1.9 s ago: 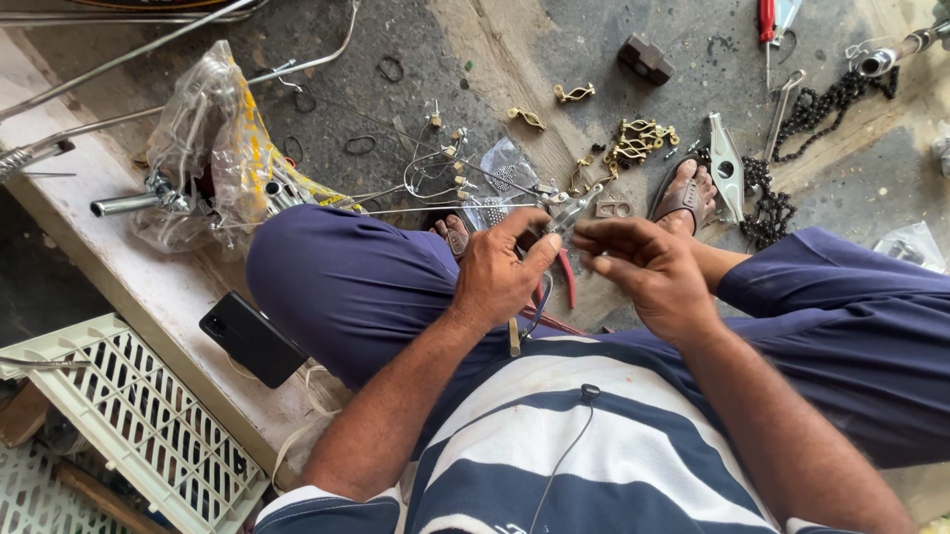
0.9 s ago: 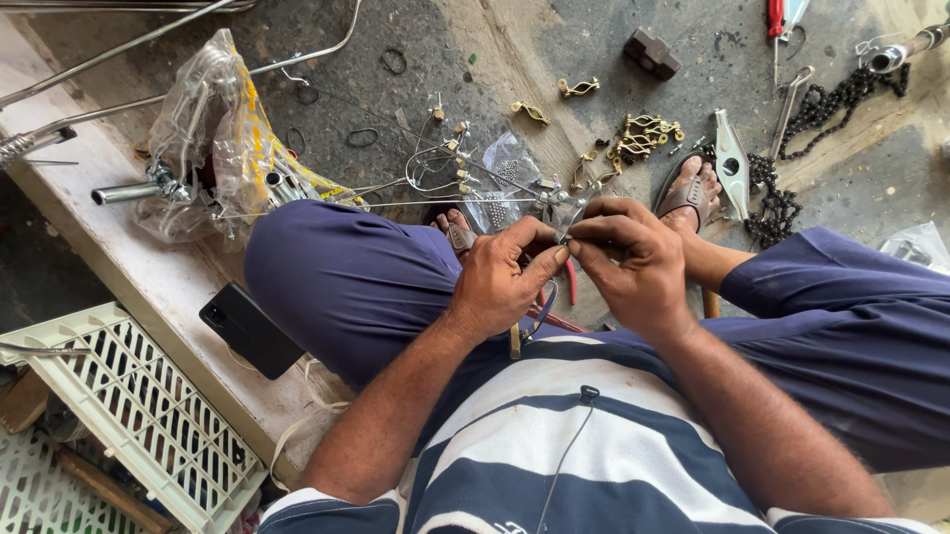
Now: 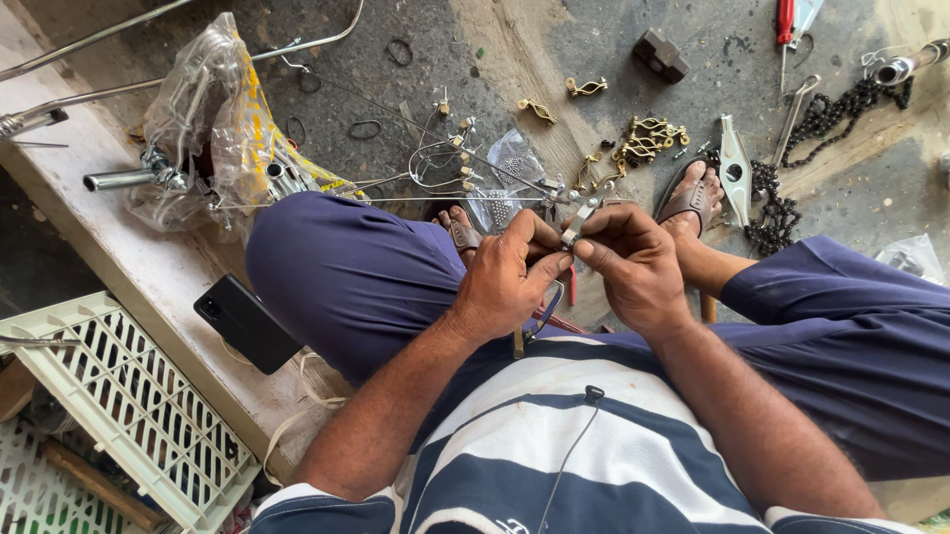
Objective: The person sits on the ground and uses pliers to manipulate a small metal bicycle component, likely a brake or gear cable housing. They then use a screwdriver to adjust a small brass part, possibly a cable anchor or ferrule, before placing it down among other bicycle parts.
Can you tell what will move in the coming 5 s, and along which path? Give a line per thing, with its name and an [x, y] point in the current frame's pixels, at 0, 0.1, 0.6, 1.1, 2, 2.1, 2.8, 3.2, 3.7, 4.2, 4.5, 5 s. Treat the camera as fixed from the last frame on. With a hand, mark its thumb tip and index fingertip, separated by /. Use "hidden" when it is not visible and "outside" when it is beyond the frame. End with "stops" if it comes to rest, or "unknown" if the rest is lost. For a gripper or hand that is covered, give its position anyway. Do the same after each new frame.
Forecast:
left hand: [570, 254]/[553, 249] [569, 255]/[552, 249] [574, 256]/[552, 243] [571, 259]/[550, 248] [574, 260]/[556, 240] [572, 262]/[552, 244] [571, 260]/[555, 240] stops
right hand: [585, 247]/[591, 226] [587, 246]/[598, 227] [582, 247]/[613, 233] [580, 255]/[593, 223] [587, 254]/[587, 207] [582, 251]/[587, 207] [586, 249]/[599, 209] [582, 246]/[591, 207] [582, 249]/[590, 208] [580, 248]/[585, 210] [598, 243]/[591, 210] [591, 247]/[602, 207]

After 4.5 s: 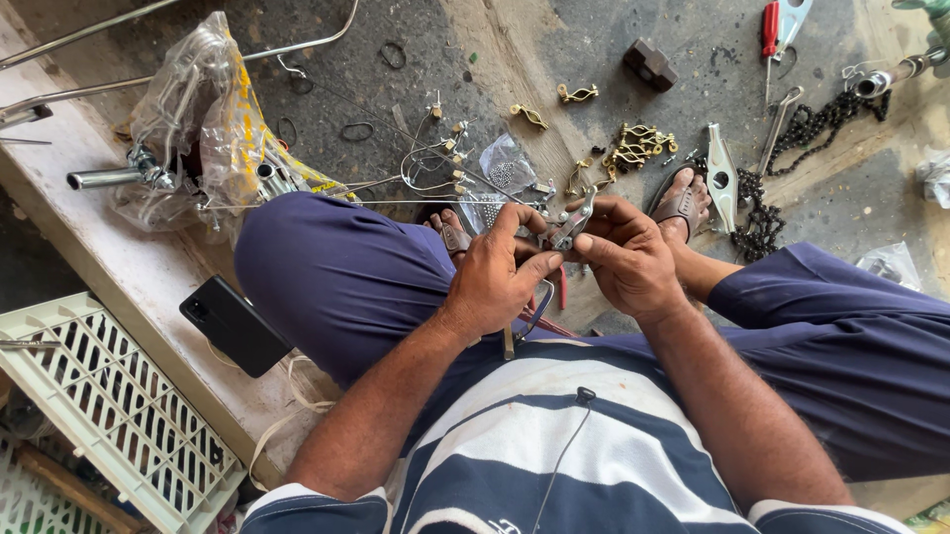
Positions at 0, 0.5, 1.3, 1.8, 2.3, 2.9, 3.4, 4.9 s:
left hand: [554, 258]/[535, 233] [560, 255]/[542, 230] [559, 258]/[543, 232] [558, 261]/[544, 234] [552, 262]/[544, 230] [521, 251]/[506, 224] [548, 262]/[535, 235] [553, 253]/[531, 223]
right hand: [585, 240]/[578, 207] [578, 244]/[589, 204] [583, 244]/[600, 215] [581, 250]/[601, 224] [571, 253]/[577, 212] [563, 248]/[590, 228] [557, 257]/[568, 210] [569, 236]/[570, 190]

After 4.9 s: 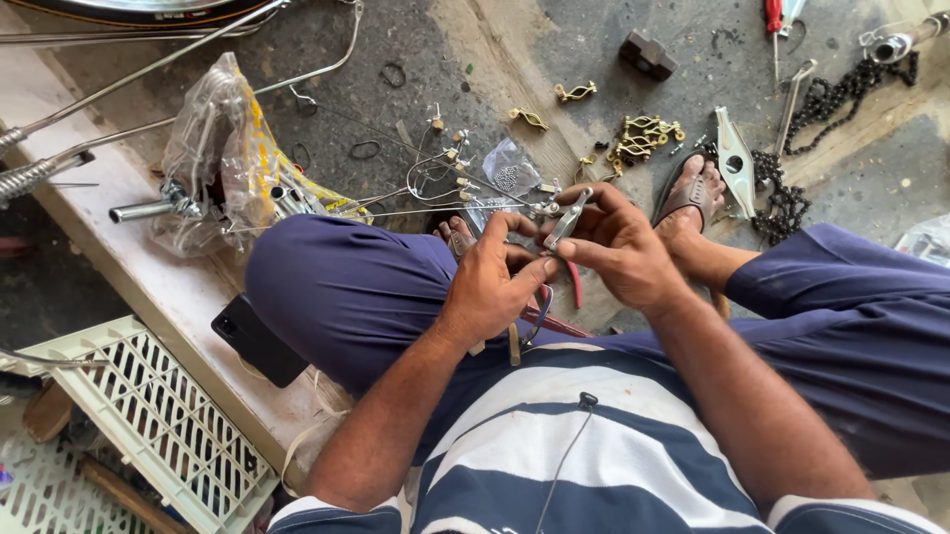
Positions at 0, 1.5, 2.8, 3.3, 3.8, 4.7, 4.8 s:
chrome brake linkage with rod and stirrup: [558, 231] [562, 228] [574, 223] [567, 220] [556, 225] outside outside
left hand: [550, 266]/[529, 237] [554, 256]/[547, 257] [556, 254]/[547, 254] [552, 251]/[543, 254] [549, 257]/[536, 252] outside outside
right hand: [565, 248]/[565, 201] [560, 246]/[556, 197] [559, 245]/[563, 194] [565, 240]/[570, 191] [559, 246]/[571, 213] [555, 217]/[553, 204] [558, 218]/[558, 207]

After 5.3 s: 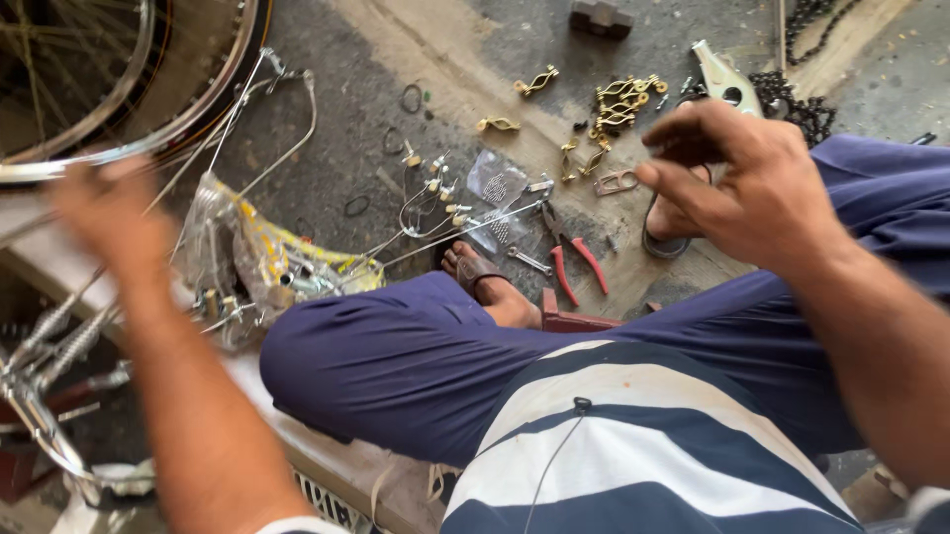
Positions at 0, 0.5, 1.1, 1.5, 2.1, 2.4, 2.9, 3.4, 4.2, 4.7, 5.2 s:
long brake rod with pivot lever: [453, 234] [453, 234] [551, 228] [712, 217] [438, 102] [399, 52] [443, 61] [471, 70] [448, 72] [453, 96] [453, 96]
U-shaped brake stirrup with pads: [427, 212] [427, 212] [427, 212] [427, 212] [427, 212] [427, 212] [427, 212] [376, 178] [385, 169] [309, 203] [516, 322]
brake stirrup with pads and connecting tube: [413, 181] [413, 181] [413, 181] [413, 181] [413, 181] [413, 181] [392, 164] [373, 148] [343, 171] stops
left hand: [148, 176]/[122, 162] [529, 205]/[527, 208] [596, 215]/[578, 210] [702, 250]/[687, 218] [230, 364]/[231, 357] [399, 301]/[397, 306] [367, 218]/[357, 207] [357, 215]/[351, 214] [401, 186]/[404, 180] [336, 174]/[346, 171] [552, 276]/[537, 279]
right hand: [636, 178]/[650, 141] [626, 159]/[648, 133] [614, 228]/[586, 170] [698, 238]/[693, 240] [540, 207]/[542, 174] [566, 201]/[565, 178] [591, 209]/[587, 180] [584, 194]/[577, 169] [573, 220]/[563, 196] [502, 209]/[490, 177] [569, 273]/[540, 251]

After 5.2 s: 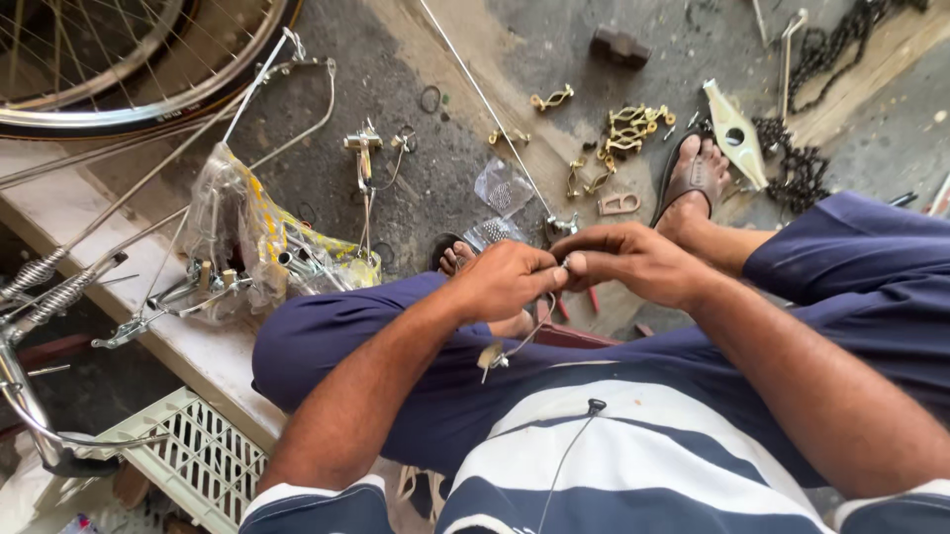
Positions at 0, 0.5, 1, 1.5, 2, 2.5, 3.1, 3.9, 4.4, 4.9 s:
long brake rod with pivot lever: [482, 96] [482, 96] [482, 96] [482, 96] [493, 132] [494, 124] [495, 81] [480, 115] stops
U-shaped brake stirrup with pads: [522, 319] [538, 307] [542, 315] [540, 315] [530, 209] [518, 179] [494, 330] [492, 327] [495, 330] [504, 335]
left hand: [561, 276]/[546, 281] [574, 277]/[558, 283] [572, 282]/[557, 289] [568, 282]/[550, 290] [545, 204]/[539, 194] [537, 182]/[529, 175] [526, 252]/[537, 253] [524, 258]/[532, 245] [532, 257]/[541, 240] [535, 267]/[546, 244]
right hand: [578, 274]/[552, 253] [589, 277]/[561, 257] [589, 279]/[558, 263] [581, 278]/[556, 264] [570, 246]/[575, 228] [572, 250]/[581, 236] [544, 212]/[546, 183] [590, 248]/[568, 220] [561, 248]/[550, 234] [549, 261]/[544, 245]

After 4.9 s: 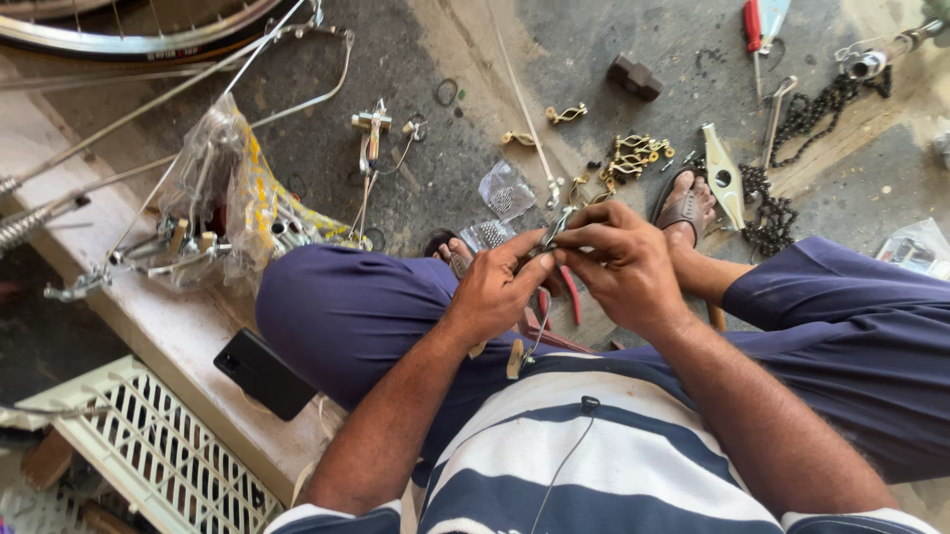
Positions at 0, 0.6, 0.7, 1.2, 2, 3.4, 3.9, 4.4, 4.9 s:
long brake rod with pivot lever: [522, 104] [634, 100] [630, 102] [617, 113] [624, 166] [546, 122] [557, 130] stops
U-shaped brake stirrup with pads: [525, 314] [530, 309] [527, 309] [508, 284] [528, 335] [518, 336] [515, 327] stops
left hand: [548, 260]/[558, 241] [542, 260]/[550, 232] [537, 261]/[544, 233] [519, 253]/[508, 198] [545, 282]/[547, 219] [539, 285]/[522, 222] [534, 274]/[537, 270] [539, 277]/[533, 262] [534, 270]/[537, 263]
right hand: [562, 257]/[561, 241] [569, 249]/[567, 238] [566, 250]/[565, 238] [569, 257]/[565, 245] [550, 259]/[563, 249] [544, 268]/[541, 244] [554, 246]/[548, 237] [555, 243]/[551, 236] [553, 238]/[548, 236]

